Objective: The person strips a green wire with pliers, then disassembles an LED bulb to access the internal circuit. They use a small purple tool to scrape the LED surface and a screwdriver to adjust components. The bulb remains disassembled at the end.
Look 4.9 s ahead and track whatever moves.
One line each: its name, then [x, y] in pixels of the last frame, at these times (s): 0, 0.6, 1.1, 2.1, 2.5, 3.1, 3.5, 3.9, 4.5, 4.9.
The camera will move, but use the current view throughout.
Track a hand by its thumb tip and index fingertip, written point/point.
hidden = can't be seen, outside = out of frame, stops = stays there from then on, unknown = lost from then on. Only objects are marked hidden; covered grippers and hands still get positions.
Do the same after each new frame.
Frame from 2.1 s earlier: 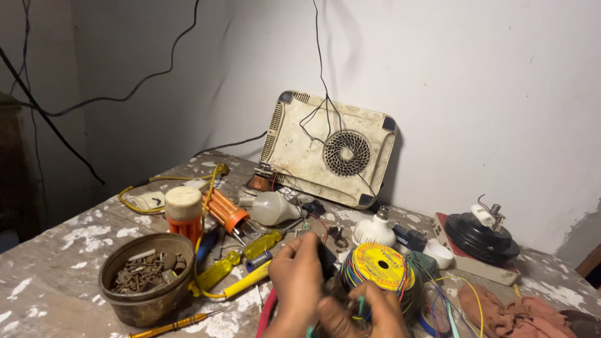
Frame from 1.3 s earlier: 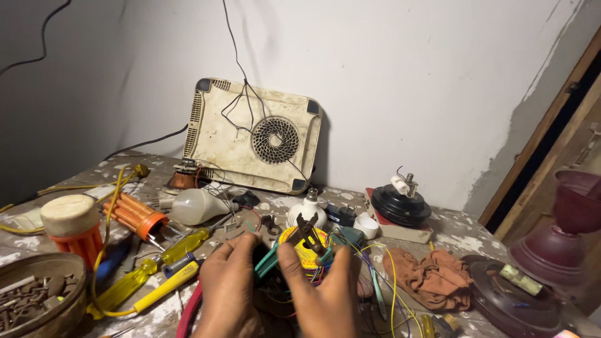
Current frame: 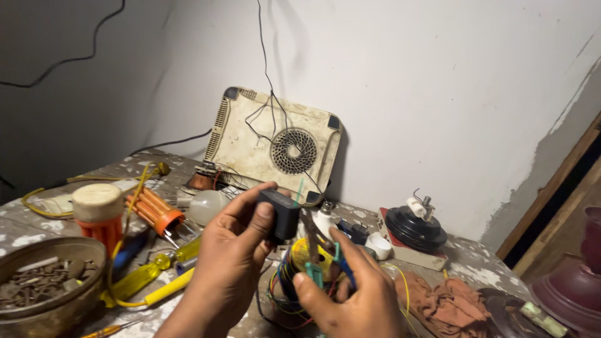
pliers with green and blue handles: [319, 253] [314, 257] [327, 253] [324, 259] [316, 266] [322, 262] [332, 259] [327, 261] [324, 263] [320, 270]
black adapter with short green wire: [279, 215] [271, 217] [272, 219] [280, 231] [266, 232] [265, 232] [270, 237] [273, 239] [273, 249] [267, 250]
left hand: [264, 209]/[272, 191] [287, 231]/[272, 199] [293, 235]/[268, 187] [299, 241]/[274, 204] [281, 246]/[260, 210] [280, 249]/[261, 211] [286, 250]/[267, 211] [289, 253]/[270, 212] [292, 242]/[295, 236] [286, 248]/[283, 247]
right hand: [304, 283]/[334, 232] [294, 288]/[327, 238] [317, 281]/[338, 232] [320, 286]/[343, 242] [310, 289]/[340, 241] [317, 285]/[338, 241] [322, 283]/[330, 243] [320, 287]/[326, 247] [318, 293]/[327, 263] [309, 295]/[315, 258]

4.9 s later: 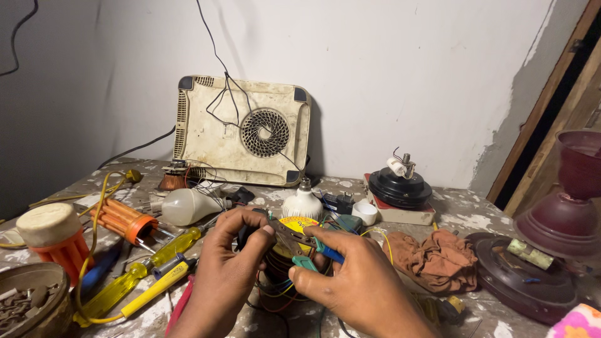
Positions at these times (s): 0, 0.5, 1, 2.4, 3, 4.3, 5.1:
pliers with green and blue handles: [304, 248] [306, 252] [306, 265] [312, 247] [299, 253] [312, 239] [297, 249]
black adapter with short green wire: [248, 238] [250, 242] [261, 250] [249, 244] [259, 250] [260, 237] [255, 232]
left hand: [267, 232]/[264, 231] [268, 232]/[269, 235] [259, 224]/[262, 229] [268, 229]/[267, 235] [260, 226]/[263, 228] [259, 220]/[261, 215] [245, 213]/[250, 205]
right hand: [295, 275]/[298, 237] [299, 273]/[307, 242] [313, 251]/[288, 268] [296, 272]/[308, 224] [294, 268]/[295, 292] [297, 270]/[315, 210] [285, 283]/[316, 218]

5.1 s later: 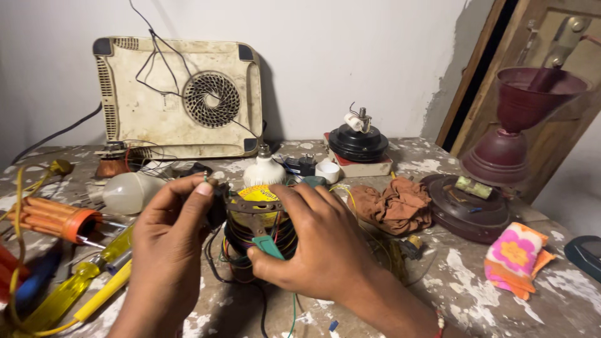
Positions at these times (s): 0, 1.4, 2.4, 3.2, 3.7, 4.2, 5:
black adapter with short green wire: [216, 208] [246, 205] [241, 214] [294, 220] [300, 227] [300, 227] [224, 199]
left hand: [202, 190]/[206, 181] [225, 180]/[233, 171] [202, 186]/[200, 173] [206, 188]/[208, 177] [209, 195]/[216, 191] [216, 195]/[219, 188] [213, 198]/[217, 169]
right hand: [255, 253]/[278, 185] [256, 195]/[257, 175] [222, 170]/[216, 174] [256, 174]/[254, 191] [255, 186]/[254, 201] [253, 180]/[251, 198] [231, 151]/[227, 161]

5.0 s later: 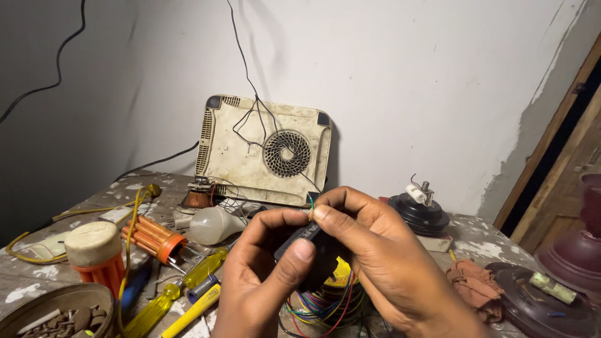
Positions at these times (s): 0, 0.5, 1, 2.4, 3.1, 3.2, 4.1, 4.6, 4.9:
black adapter with short green wire: [310, 252] [291, 235] [276, 226] [404, 237] outside outside outside stops
left hand: [303, 250]/[303, 222] [290, 232]/[276, 202] [260, 220]/[260, 206] [345, 264]/[343, 250] outside outside outside outside outside/[418, 313]
right hand: [324, 209]/[317, 217] [328, 207]/[318, 209] [309, 228]/[301, 218] [415, 249]/[411, 233] outside outside outside outside outside

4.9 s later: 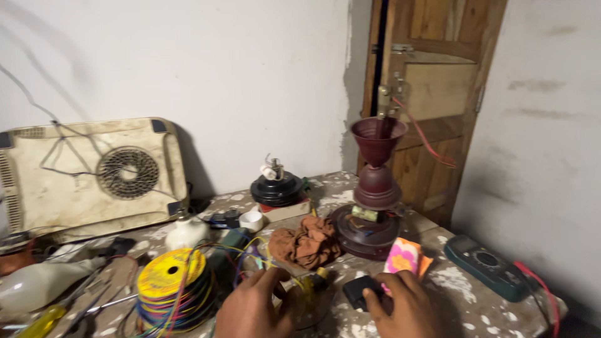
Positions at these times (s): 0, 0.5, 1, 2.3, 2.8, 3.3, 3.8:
white LED bulb with frosted dome: [39, 285] [39, 285] [39, 285] [39, 285] [39, 285] [39, 285] [62, 286]
left hand: [293, 296]/[288, 276] [199, 270]/[147, 261] [200, 274]/[158, 272] [194, 269]/[154, 280] [168, 265]/[149, 279] [47, 295]/[29, 307] [65, 303]/[54, 312]
right hand: [366, 291]/[376, 273] [287, 297]/[296, 271] [217, 288]/[222, 249] [223, 296]/[226, 257] [227, 263]/[227, 238] [108, 292]/[89, 270] [90, 291]/[34, 263]

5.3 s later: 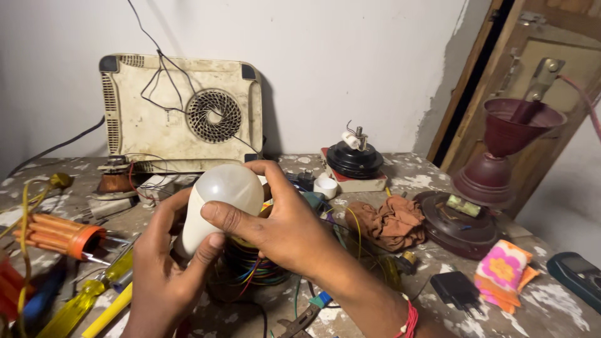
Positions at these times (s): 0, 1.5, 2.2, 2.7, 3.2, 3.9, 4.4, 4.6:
white LED bulb with frosted dome: [220, 208] [220, 220] [220, 214] [210, 228] [215, 225] [234, 220] [230, 217] [231, 215]
left hand: [221, 233]/[199, 193] [195, 216]/[208, 182] [200, 204]/[205, 185] [171, 215]/[192, 187] [176, 203]/[197, 202] [213, 220]/[214, 187] [196, 218]/[212, 179] [195, 225]/[212, 177]
right hand: [208, 210]/[235, 171] [230, 259]/[234, 241] [234, 253]/[237, 203] [214, 259]/[219, 258] [212, 269]/[241, 221] [229, 249]/[227, 217] [236, 233]/[240, 233] [244, 213]/[246, 233]

